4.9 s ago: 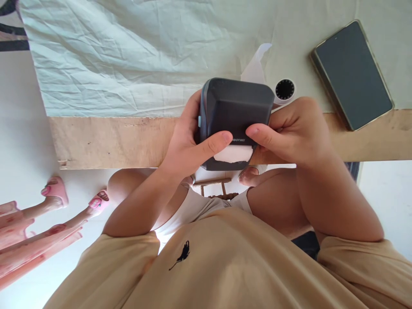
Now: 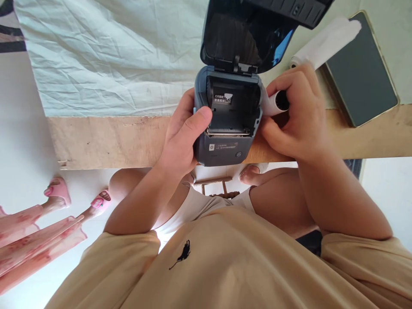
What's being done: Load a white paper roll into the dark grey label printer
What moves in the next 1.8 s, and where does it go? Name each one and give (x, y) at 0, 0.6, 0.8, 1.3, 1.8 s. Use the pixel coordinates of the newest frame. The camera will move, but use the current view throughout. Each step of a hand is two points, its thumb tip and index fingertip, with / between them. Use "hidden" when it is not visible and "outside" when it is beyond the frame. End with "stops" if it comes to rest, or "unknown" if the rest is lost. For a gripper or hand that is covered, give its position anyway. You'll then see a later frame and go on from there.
white paper roll with wide black core: (277, 102) (280, 87) (278, 91) (280, 94) hidden
left hand: (208, 101)/(215, 95) (187, 85)/(217, 95) (187, 85)/(213, 96) (196, 59)/(227, 70) (212, 101)/(216, 103)
right hand: (261, 116)/(265, 100) (265, 108)/(274, 67) (261, 110)/(264, 76) (260, 109)/(266, 88) unknown

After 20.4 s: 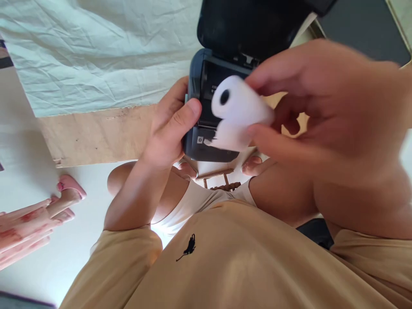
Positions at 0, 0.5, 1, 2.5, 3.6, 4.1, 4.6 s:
dark grey label printer: (218, 107) (211, 94) (212, 93) (204, 99) (217, 99) (209, 100) (213, 99)
white paper roll with narrow core: (239, 103) (284, 61) (264, 65) stops
white paper roll with wide black core: hidden (307, 5) (307, 5) (212, 76) (215, 103) hidden hidden
left hand: (212, 100)/(213, 107) (200, 75)/(211, 80) (184, 63)/(210, 76) (165, 61)/(200, 87) (208, 137)/(182, 46) (208, 114)/(193, 65) (211, 114)/(190, 75)
right hand: (239, 129)/(236, 103) (261, 87)/(264, 59) (312, 25)/outside (217, 101)/(209, 65) unknown

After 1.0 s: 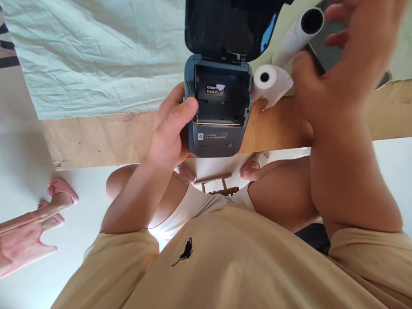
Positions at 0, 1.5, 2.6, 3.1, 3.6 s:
dark grey label printer: (218, 105) (210, 109) (221, 109) (216, 112) (218, 110)
white paper roll with wide black core: (299, 36) (221, 92) (221, 113) hidden hidden
left hand: (196, 79)/(216, 89) (178, 77)/(206, 98) (212, 143)/(191, 62) (217, 125)/(202, 80) (217, 123)/(198, 87)
right hand: (305, 50)/(317, 10) (222, 111)/(218, 82) unknown

